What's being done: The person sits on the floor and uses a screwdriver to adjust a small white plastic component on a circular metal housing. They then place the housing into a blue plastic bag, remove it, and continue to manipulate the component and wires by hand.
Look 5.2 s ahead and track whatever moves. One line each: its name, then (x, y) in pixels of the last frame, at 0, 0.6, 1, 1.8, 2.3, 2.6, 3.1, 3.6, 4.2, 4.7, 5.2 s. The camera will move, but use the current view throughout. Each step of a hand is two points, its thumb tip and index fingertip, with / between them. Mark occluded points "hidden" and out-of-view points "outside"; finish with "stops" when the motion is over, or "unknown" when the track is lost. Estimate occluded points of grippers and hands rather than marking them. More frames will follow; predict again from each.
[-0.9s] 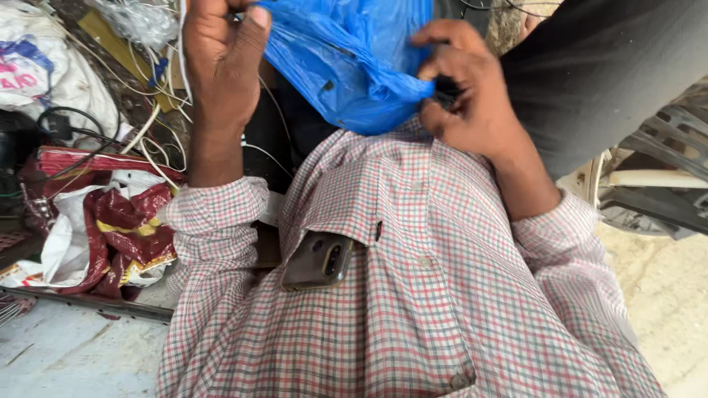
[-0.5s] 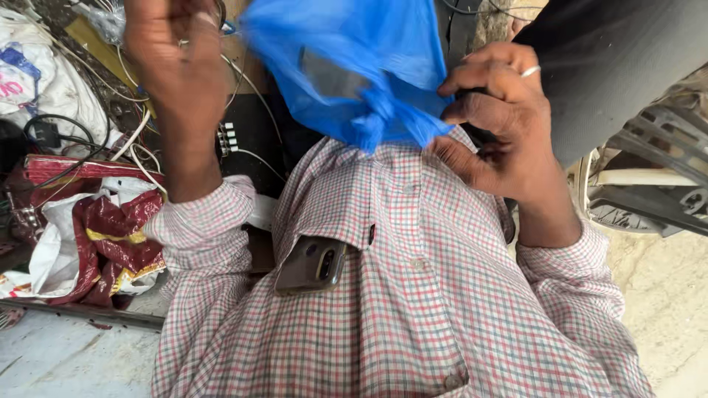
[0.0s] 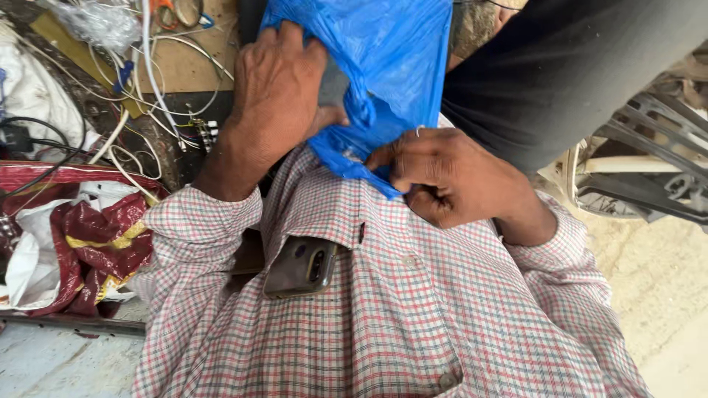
blue plastic bag: (376, 77) (378, 62) (420, 37) (415, 22) (415, 22) (415, 22) (415, 22) (415, 22) (415, 22) (424, 15) (409, 26)
maroon metal fan blade: hidden hidden hidden outside outside outside outside outside outside (423, 36) (384, 16)
left hand: (336, 114)/(312, 64) (332, 94)/(321, 57) (365, 13)/(354, 0) outside outside outside outside outside outside (381, 101)/(397, 81) (349, 22)/outside
right hand: (416, 186)/(413, 184) (412, 181)/(388, 172) (408, 149)/(402, 120) outside outside outside outside outside outside outside outside

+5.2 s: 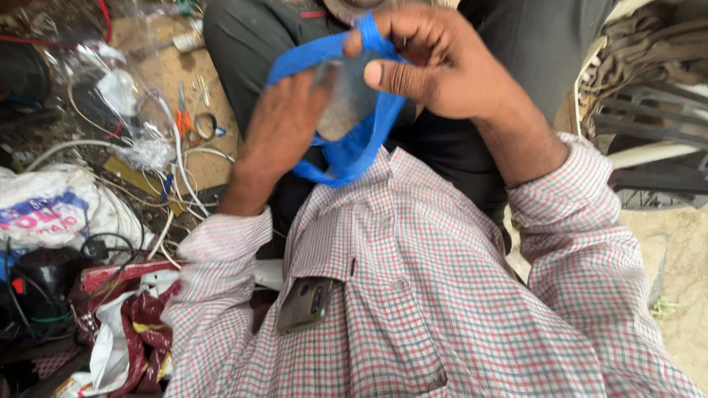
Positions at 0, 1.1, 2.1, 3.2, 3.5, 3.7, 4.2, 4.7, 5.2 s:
blue plastic bag: (343, 111) (361, 92) (366, 79) (362, 70) (375, 71) (354, 73) (349, 77) (346, 58) (356, 52)
left hand: (319, 109)/(333, 82) (344, 71)/(339, 51) (367, 85)/(365, 75) (318, 15)/(310, 6) (355, 60)/(342, 39) (322, 26)/outside (320, 23)/(321, 3) (293, 8)/outside (343, 96)/(356, 31)
right hand: (372, 77)/(365, 54) (357, 63)/(347, 69) (350, 50)/(354, 66) outside/(329, 16) (343, 47)/(330, 35) (357, 53)/(334, 32) (345, 66)/(335, 45) (373, 115)/(364, 80) unknown

